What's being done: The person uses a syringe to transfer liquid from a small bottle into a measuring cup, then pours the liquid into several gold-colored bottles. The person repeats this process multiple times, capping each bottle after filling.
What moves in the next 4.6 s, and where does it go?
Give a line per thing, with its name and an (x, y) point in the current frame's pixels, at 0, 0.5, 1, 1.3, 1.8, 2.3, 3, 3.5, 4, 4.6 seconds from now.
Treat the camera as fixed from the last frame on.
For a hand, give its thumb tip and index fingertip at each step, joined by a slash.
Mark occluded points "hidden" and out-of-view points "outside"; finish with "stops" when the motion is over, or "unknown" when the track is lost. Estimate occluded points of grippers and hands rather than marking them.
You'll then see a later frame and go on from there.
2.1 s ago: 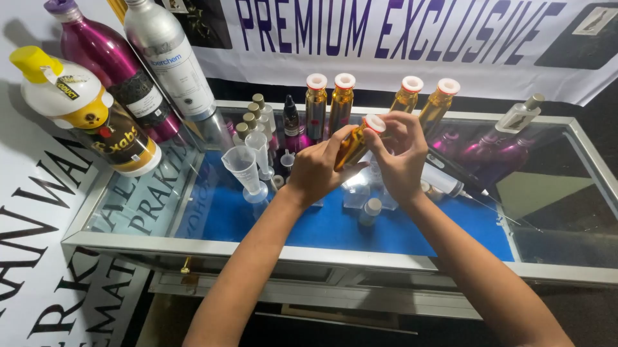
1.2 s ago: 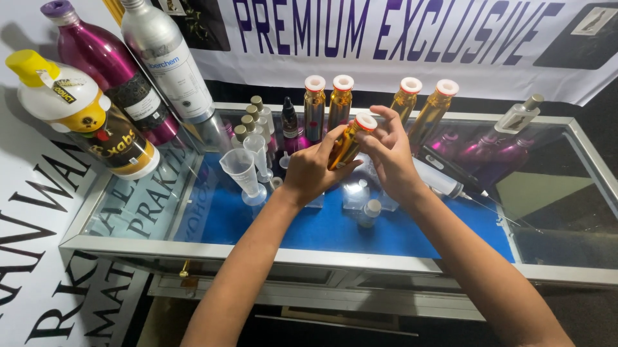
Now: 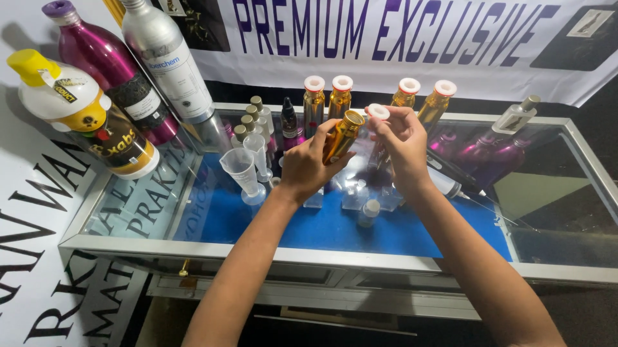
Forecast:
gold bottle: (341, 138) (340, 137) (342, 139) (343, 139) (345, 142) (344, 141) (344, 141) (343, 139) (354, 151) (373, 166)
white bottle stopper with red rim: (378, 112) (358, 153) (351, 161) stops
large clear syringe with needle: (437, 179) (437, 179) (419, 167) (415, 166) (403, 157) (390, 155) (425, 129) (459, 125) (464, 125) (445, 137)
left hand: (349, 156)/(338, 124) (350, 156)/(339, 125) (350, 157)/(340, 127) (351, 157)/(341, 127) (351, 160)/(343, 130) (349, 158)/(345, 125) (348, 156)/(345, 124) (347, 154)/(336, 126) (354, 160)/(352, 136) (370, 177)/(371, 152)
right hand: (369, 119)/(380, 109) (355, 162)/(358, 149) (384, 160)/(389, 147) (399, 179)/(397, 147) (385, 141)/(374, 125) (402, 125)/(381, 116) (466, 110)/(455, 105) (496, 117)/(495, 106) (507, 110)/(501, 97) (491, 114)/(477, 105)

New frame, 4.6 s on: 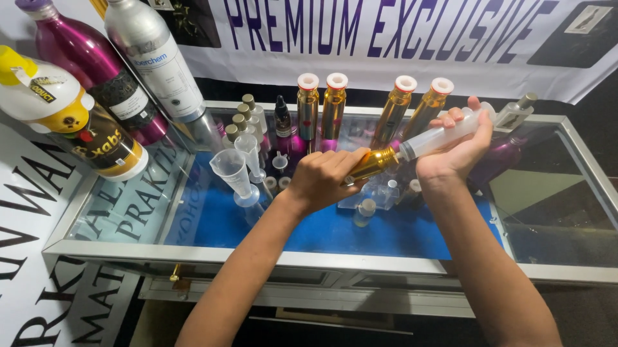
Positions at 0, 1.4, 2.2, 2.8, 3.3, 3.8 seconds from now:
gold bottle: (368, 166) (371, 168) (346, 145) (333, 135) (328, 134) (327, 136)
large clear syringe with needle: (441, 137) (446, 138) (461, 132) (443, 162) (400, 166) (408, 168)
left hand: (366, 177)/(366, 152) (367, 178)/(369, 154) (351, 160)/(339, 130) (342, 153)/(327, 127) (342, 152)/(324, 124) (342, 154)/(321, 124)
right hand: (488, 113)/(474, 103) (496, 113)/(482, 101) (483, 134)/(494, 120) (457, 141)/(459, 140) (391, 167)/(396, 138) (400, 172)/(397, 149)

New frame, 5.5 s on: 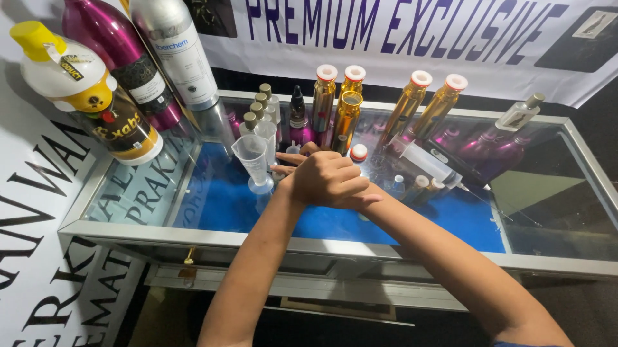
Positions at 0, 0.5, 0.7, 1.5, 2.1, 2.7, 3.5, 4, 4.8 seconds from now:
large clear syringe with needle: (430, 165) (430, 165) (430, 165) (424, 166) (409, 168) (405, 151) (454, 128) (469, 125) (465, 145)
small clear measuring cup: (267, 145) (304, 148) (340, 149) (362, 151) (362, 153) (359, 153) (359, 152) (366, 151) (377, 156)
left hand: (374, 192)/(353, 187) (375, 203)/(357, 191) (372, 193)/(354, 194) (364, 168)/(352, 152) (364, 169)/(352, 155) (355, 167)/(355, 152) (353, 166)/(356, 151) (351, 166)/(359, 147) (354, 164)/(364, 150)
right hand: (338, 190)/(342, 189) (345, 188)/(353, 190) (347, 188)/(358, 191) (396, 165)/(389, 150) (389, 159)/(383, 133) (414, 123)/(415, 110) (485, 119)/(497, 123) (497, 125)/(492, 118) (520, 135)/(488, 132)

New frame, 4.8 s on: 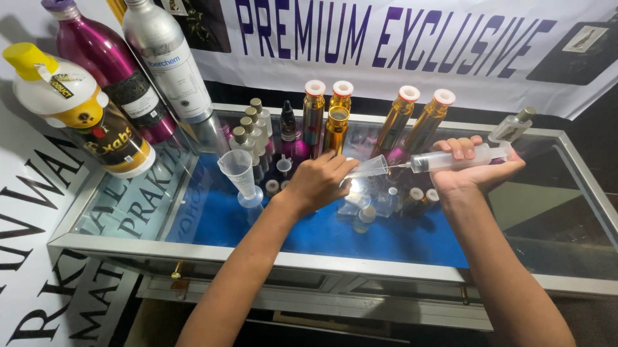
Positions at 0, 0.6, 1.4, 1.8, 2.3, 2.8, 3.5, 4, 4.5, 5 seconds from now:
large clear syringe with needle: (454, 159) (456, 161) (457, 160) (458, 159) (458, 159) (461, 157) (466, 155) (470, 143) (458, 159) (411, 168)
small clear measuring cup: (368, 169) (368, 169) (368, 169) (369, 168) (369, 168) (369, 167) (369, 166) (358, 162) (349, 161) (349, 161)
left hand: (346, 177)/(355, 163) (347, 176)/(355, 162) (346, 176)/(354, 163) (345, 174)/(354, 162) (347, 175)/(354, 162) (347, 174)/(355, 161) (350, 173)/(356, 160) (349, 180)/(351, 160) (351, 180)/(344, 158) (359, 178)/(343, 165)
right hand: (509, 149)/(478, 145) (512, 152)/(482, 144) (509, 151)/(486, 143) (508, 150)/(487, 142) (508, 150)/(486, 143) (507, 146)/(487, 140) (518, 146)/(494, 131) (522, 137)/(496, 127) (471, 149)/(491, 139) (402, 168)/(411, 148)

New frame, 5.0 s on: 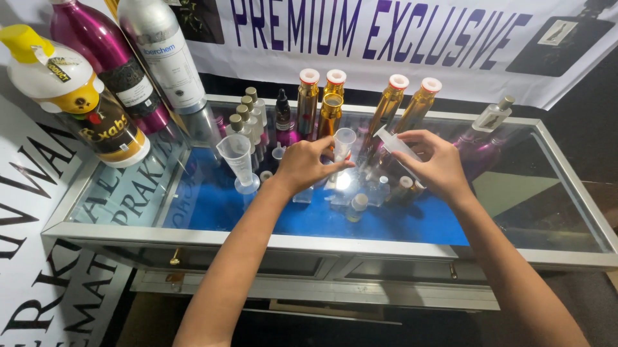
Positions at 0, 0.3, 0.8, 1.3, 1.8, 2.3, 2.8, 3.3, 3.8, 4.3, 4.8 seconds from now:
gold bottle: (329, 120) (329, 120) (329, 120) (329, 120) (329, 120) (328, 121) (327, 123) (328, 129) (332, 131) stops
large clear syringe with needle: (402, 152) (406, 154) (411, 160) (411, 160) (411, 160) (411, 160) (411, 160) (406, 157) (393, 150) (394, 141) (417, 143)
small clear measuring cup: (342, 147) (341, 147) (342, 147) (313, 147) (261, 142) stops
left hand: (352, 164)/(336, 153) (353, 161)/(336, 154) (345, 157)/(314, 163) (365, 204)/(345, 190) (355, 173)/(336, 173) (336, 133)/(314, 104) (338, 139)/(320, 110) (339, 144)/(325, 113) (339, 148)/(331, 115) stops
right hand: (392, 154)/(400, 135) (394, 157)/(396, 141) (376, 167)/(373, 162) (331, 196)/(339, 185) (316, 176)/(325, 173) (339, 140)/(341, 139) (347, 136)/(346, 123) (389, 158)/(383, 131) (378, 133)/(367, 113) (410, 117)/(383, 110) (461, 126)/(426, 122)

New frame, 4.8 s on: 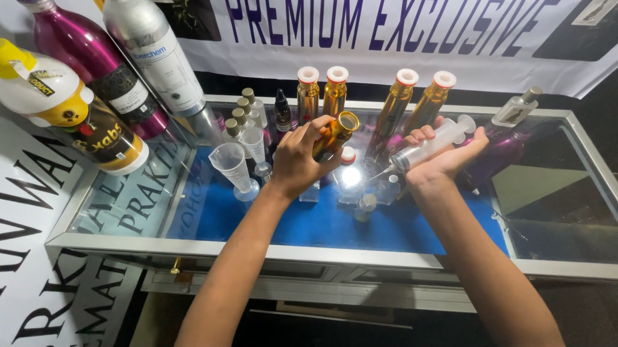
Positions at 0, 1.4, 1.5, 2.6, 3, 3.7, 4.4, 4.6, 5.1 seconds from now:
gold bottle: (334, 136) (346, 147) (346, 147) (335, 138) (331, 134) (328, 134) (326, 134) (328, 134) (340, 138)
white bottle stopper with red rim: (347, 154) (347, 154) (347, 154) (347, 154) (347, 154) (347, 154) (344, 154) (345, 153) (378, 114)
large clear syringe with needle: (428, 147) (476, 142) (475, 142) (461, 138) (413, 155) (418, 165) (434, 173) stops
left hand: (343, 151)/(335, 122) (348, 159)/(346, 133) (347, 159)/(346, 134) (343, 154)/(334, 123) (341, 151)/(328, 121) (340, 152)/(325, 121) (339, 151)/(322, 121) (341, 156)/(322, 124) (346, 155)/(337, 127)
right hand: (478, 127)/(438, 121) (525, 143)/(497, 134) (525, 144)/(497, 134) (473, 129)/(469, 125) (410, 144)/(422, 125) (414, 165)/(421, 150) (345, 159)/(344, 147) (346, 159)/(343, 145) (382, 118)/(385, 96)

